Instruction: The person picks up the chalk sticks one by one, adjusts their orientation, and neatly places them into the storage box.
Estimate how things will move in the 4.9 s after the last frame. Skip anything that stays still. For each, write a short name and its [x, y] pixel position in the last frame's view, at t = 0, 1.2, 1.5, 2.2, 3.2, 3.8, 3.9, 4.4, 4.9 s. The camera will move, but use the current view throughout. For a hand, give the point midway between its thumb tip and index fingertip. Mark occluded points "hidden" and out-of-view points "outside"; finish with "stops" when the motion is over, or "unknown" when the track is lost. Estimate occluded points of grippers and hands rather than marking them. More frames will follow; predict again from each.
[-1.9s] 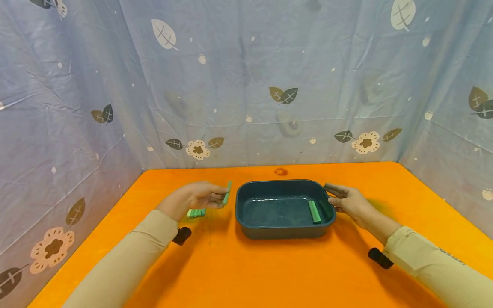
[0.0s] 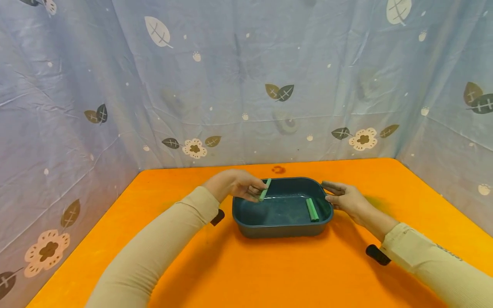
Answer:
muted green chalk stick: [265, 190] [284, 188] [289, 192] [300, 206] [306, 210] stops
left hand: [267, 189] [288, 189] [292, 193] [303, 208] [306, 208] [289, 192] [286, 191] [269, 192] [252, 194]

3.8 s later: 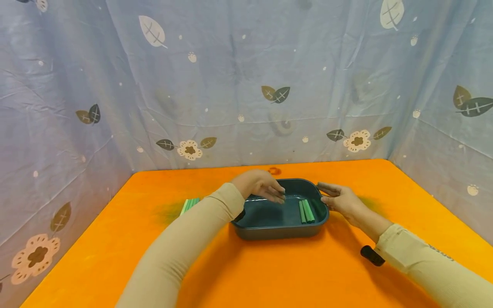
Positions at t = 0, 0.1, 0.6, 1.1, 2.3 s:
left hand: [286, 193] [283, 192] [266, 193] [248, 195] [211, 200]

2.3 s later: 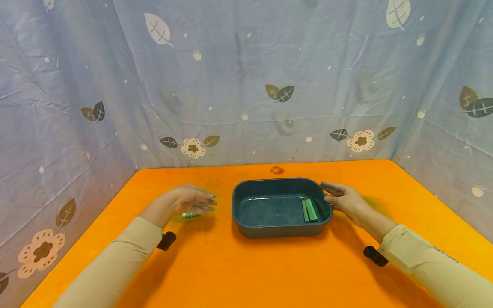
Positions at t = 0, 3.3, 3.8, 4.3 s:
pale yellow-green chalk stick: [183, 215] hidden hidden [184, 204]

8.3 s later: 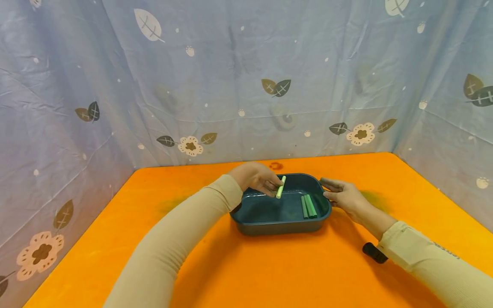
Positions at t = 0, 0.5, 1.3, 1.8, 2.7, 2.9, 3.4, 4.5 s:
pale yellow-green chalk stick: [281, 187] [288, 197] [299, 206] stops
left hand: [284, 187] [291, 198] [302, 206] [300, 202] [269, 190] [261, 191] [245, 194] [208, 198]

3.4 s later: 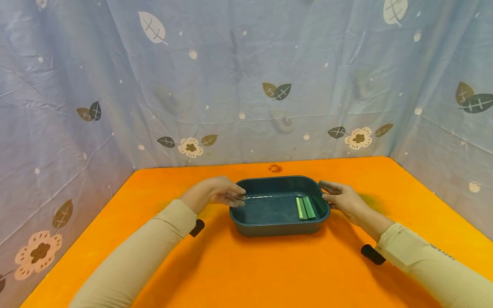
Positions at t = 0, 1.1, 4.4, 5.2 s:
bright green chalk stick: [190, 207] [190, 207] hidden [205, 203]
left hand: [246, 194] [210, 198] unknown

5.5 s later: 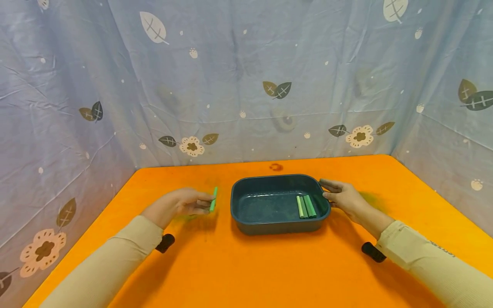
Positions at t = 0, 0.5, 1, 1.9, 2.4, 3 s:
bright green chalk stick: [214, 198] [232, 194] [247, 190] [271, 188] [280, 191] [289, 200]
left hand: [216, 201] [234, 197] [247, 191] [274, 189] [283, 192] [293, 202]

